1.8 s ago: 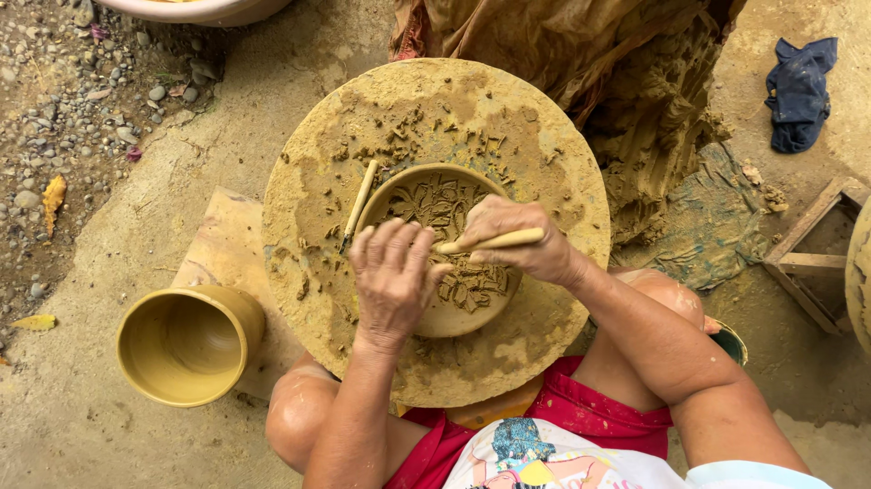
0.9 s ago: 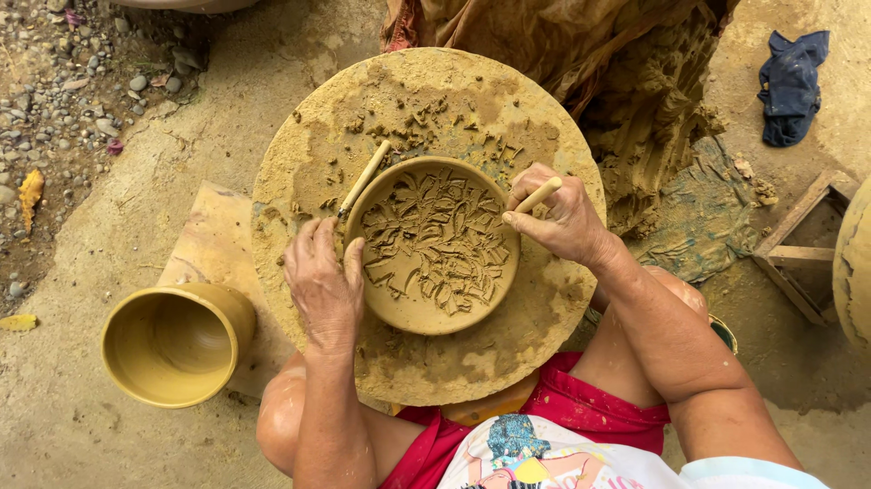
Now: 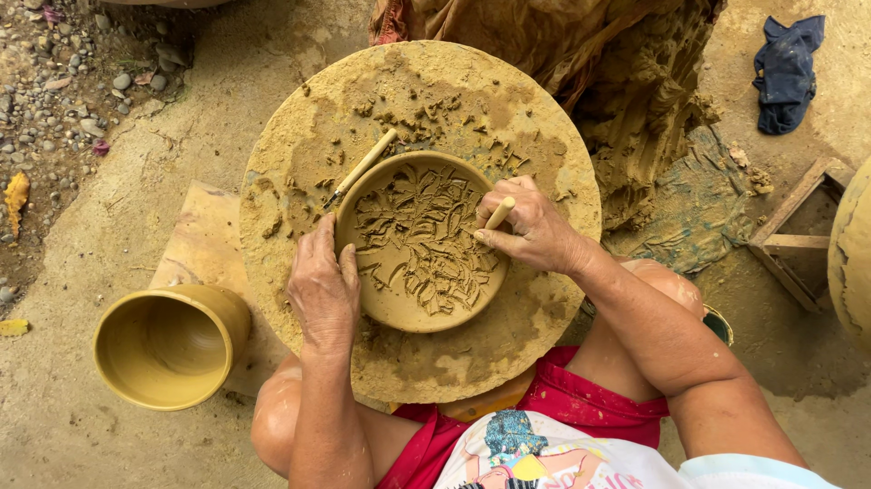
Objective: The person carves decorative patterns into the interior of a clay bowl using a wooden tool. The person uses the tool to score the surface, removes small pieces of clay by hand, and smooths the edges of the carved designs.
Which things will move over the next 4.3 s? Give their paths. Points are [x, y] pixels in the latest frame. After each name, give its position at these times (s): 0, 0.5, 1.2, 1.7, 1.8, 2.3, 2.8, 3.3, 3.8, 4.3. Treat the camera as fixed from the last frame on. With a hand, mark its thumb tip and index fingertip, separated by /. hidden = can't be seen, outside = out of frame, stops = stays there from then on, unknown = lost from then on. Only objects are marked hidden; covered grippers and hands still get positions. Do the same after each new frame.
wooden-handled carving knife: [498, 215] [508, 211] [520, 229] [538, 275] [536, 277] [528, 278] [528, 276] [531, 228] [527, 229] [541, 201]
left hand: [351, 248]/[327, 212] [335, 235]/[324, 230] [343, 242]/[324, 220] stops
right hand: [475, 237]/[492, 234] [479, 234]/[495, 231] [489, 241]/[502, 247] [510, 270]/[519, 267] [507, 270]/[513, 264] [504, 275]/[509, 267] [503, 272]/[506, 264] [501, 242]/[501, 242] [497, 241]/[501, 239] [519, 210]/[519, 214]

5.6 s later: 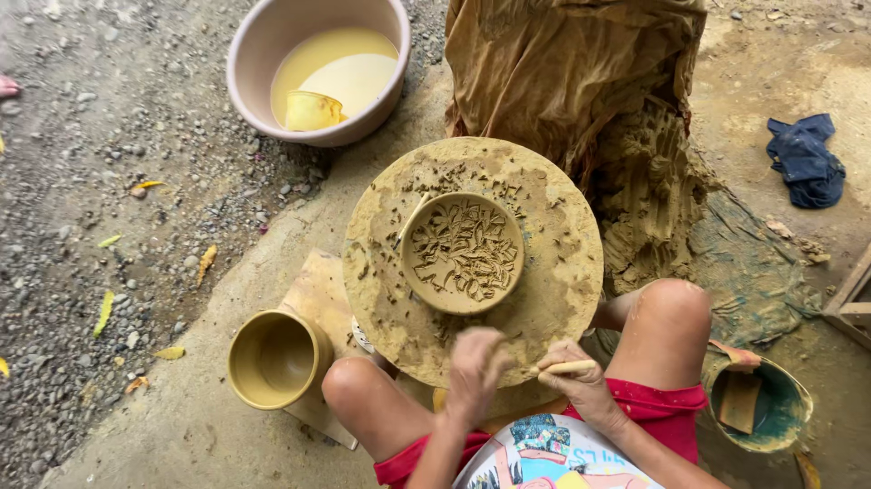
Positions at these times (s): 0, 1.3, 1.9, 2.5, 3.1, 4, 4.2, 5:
wooden-handled carving knife: [562, 368] [572, 374] [558, 366] [553, 369] [554, 370] [559, 372] [585, 341] [535, 238]
left hand: [509, 354]/[503, 339] [486, 404]/[470, 362] [480, 398]/[478, 364] [483, 398]/[474, 361] [466, 346]/[452, 336] [530, 328]/[530, 295] [426, 275]/[395, 260] [406, 254]/[409, 246]
right hand: [541, 378]/[540, 376] [560, 375]/[556, 359] [549, 370]/[546, 345] [547, 368]/[540, 345] [548, 370]/[541, 346] [550, 370]/[547, 349] [571, 333]/[560, 323] [519, 237]/[515, 227]

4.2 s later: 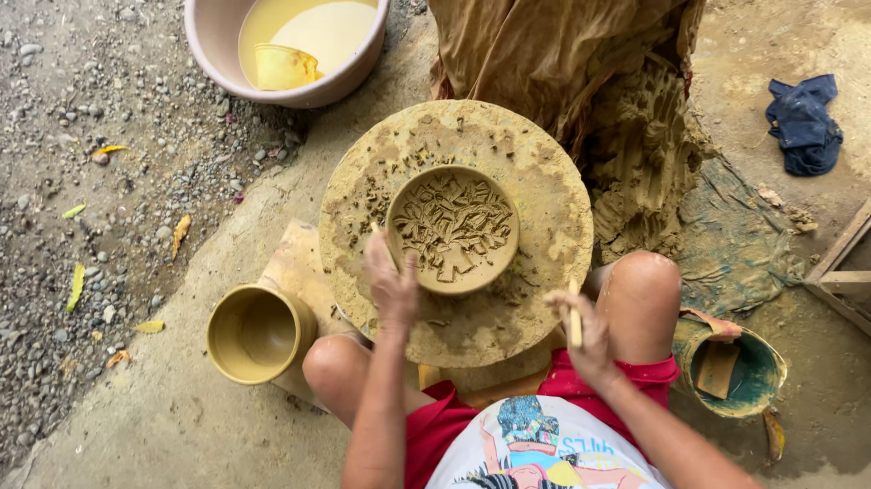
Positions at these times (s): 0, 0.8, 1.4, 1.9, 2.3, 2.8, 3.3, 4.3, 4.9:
wooden-handled carving knife: [574, 315] [525, 208] [524, 207] [528, 205] [562, 176] [550, 179] [470, 175] [420, 166] [423, 172]
left hand: [412, 249]/[378, 233] [389, 225]/[392, 216] [396, 232]/[394, 221] [399, 232]/[385, 206] [388, 214]/[388, 214] [408, 231]/[402, 215] [411, 223]/[403, 207] stops
right hand: [560, 307]/[549, 297] [508, 207]/[504, 197] [500, 218]/[505, 195] [507, 215]/[511, 191] [555, 170]/[548, 163] [537, 175]/[532, 167] [450, 177]/[448, 175] [415, 182]/[417, 168] [421, 188]/[424, 173]

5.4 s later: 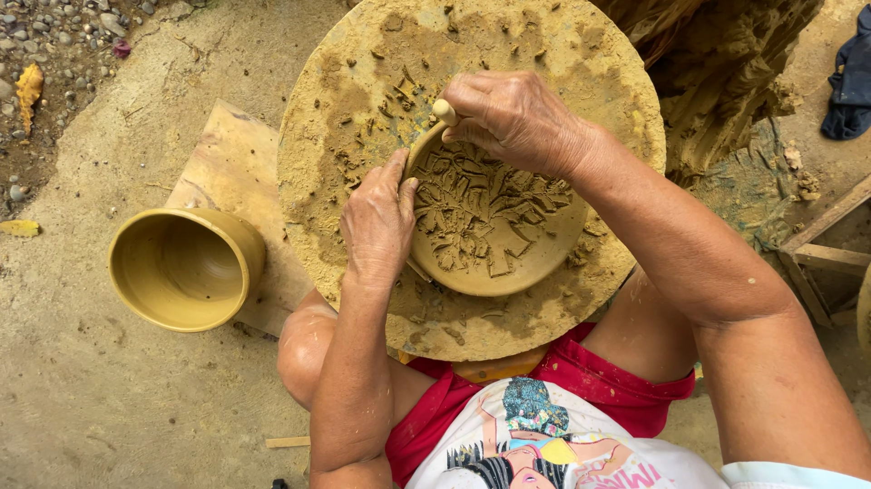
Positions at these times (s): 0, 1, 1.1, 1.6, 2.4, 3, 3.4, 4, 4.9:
wooden-handled carving knife: [444, 113] [487, 99] [494, 96] [554, 65] [534, 204] [713, 100] [680, 72] [658, 54] [589, 119]
left hand: [414, 180]/[401, 149] [412, 181]/[403, 149] [411, 181]/[402, 149] [413, 174]/[398, 143] [460, 183]/[447, 174] [337, 170]/[319, 152] [380, 166]/[358, 138] [404, 191]/[391, 152] [372, 191]/[362, 159]
right hand: [444, 139]/[457, 114] [464, 122]/[476, 108] [467, 117]/[480, 104] [517, 69]/[519, 69] [495, 205]/[506, 193] [674, 86]/[682, 74] [680, 72]/[672, 34] [636, 81]/[645, 51] [557, 142]/[548, 143]

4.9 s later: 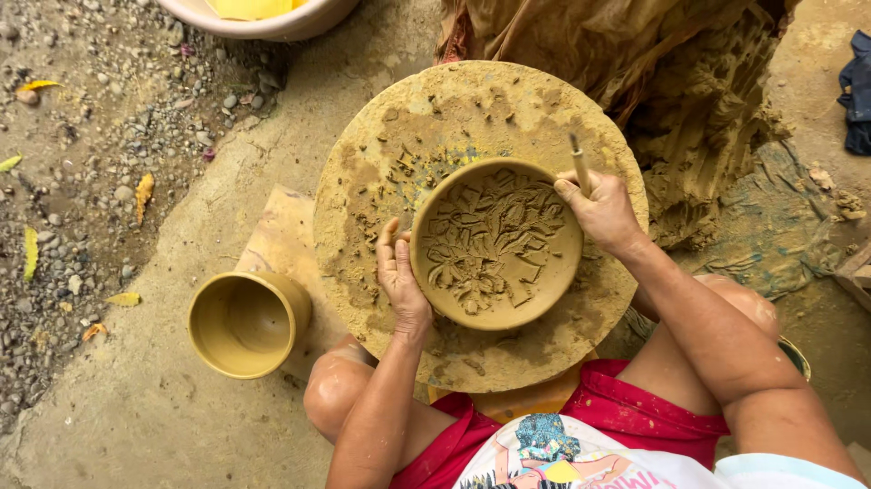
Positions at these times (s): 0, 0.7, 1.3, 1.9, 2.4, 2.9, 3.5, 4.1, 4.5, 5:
carved clay bowl: [497, 244] [527, 367] [578, 460] outside [588, 465] [556, 365] [508, 209] [509, 224] [519, 221] [518, 215]
wooden-handled carving knife: [580, 166] [449, 225] stops
wooden-handled needle tool: hidden hidden [776, 470] [765, 454] [763, 487] [682, 368] [614, 205] [625, 232] [736, 200] [635, 127]
left hand: [400, 241]/[392, 217] [454, 347]/[498, 298] [502, 416]/[560, 356] outside/[439, 427] [489, 459]/[569, 393] [387, 381]/[461, 315] [361, 197]/[414, 165] [422, 233]/[419, 215] [433, 232]/[419, 214] [437, 229]/[430, 206]
right hand: [558, 188]/[552, 190] [622, 210]/[587, 189] [760, 480]/[710, 390] [745, 448]/[710, 400] outside/[710, 410] [659, 369]/[636, 326] [593, 204]/[585, 178] [599, 227]/[582, 196] [693, 191]/[723, 151] [640, 123]/[657, 75]

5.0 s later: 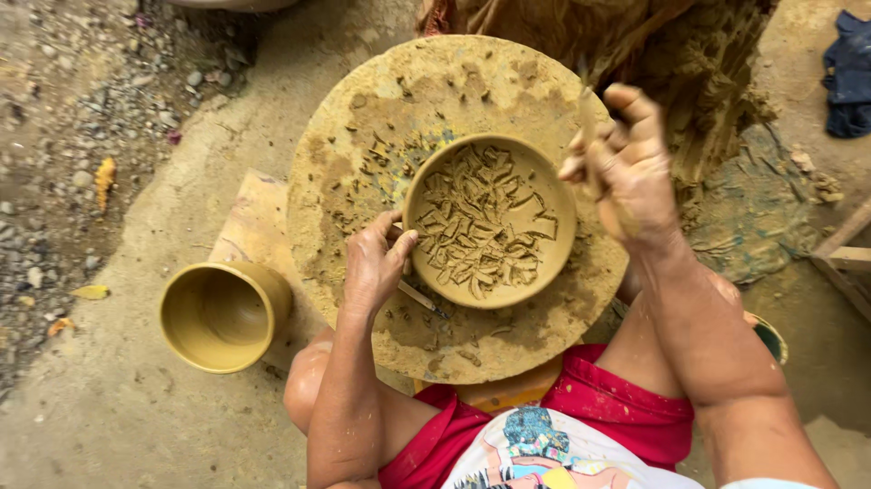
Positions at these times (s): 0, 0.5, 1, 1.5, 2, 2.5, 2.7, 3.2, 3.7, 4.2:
wooden-handled needle tool: [589, 143] [474, 233] [457, 233] [466, 213] [615, 129] [474, 313] hidden hidden hidden hidden
left hand: [413, 235]/[406, 213] [406, 234]/[408, 215] [455, 275]/[446, 271] [450, 272]/[440, 283] [268, 242]/[259, 228] [231, 279]/[225, 274] [205, 429]/[203, 425] outside outside/[424, 482] [397, 440]/[397, 443]
right hand: [594, 139]/[607, 95] [497, 224]/[478, 222] [474, 242]/[465, 223] [482, 217]/[470, 204] [613, 144]/[606, 145] [496, 335]/[475, 321] [471, 290]/[438, 276] [377, 395]/[367, 384] [349, 476]/[332, 448] [366, 452]/[354, 410]

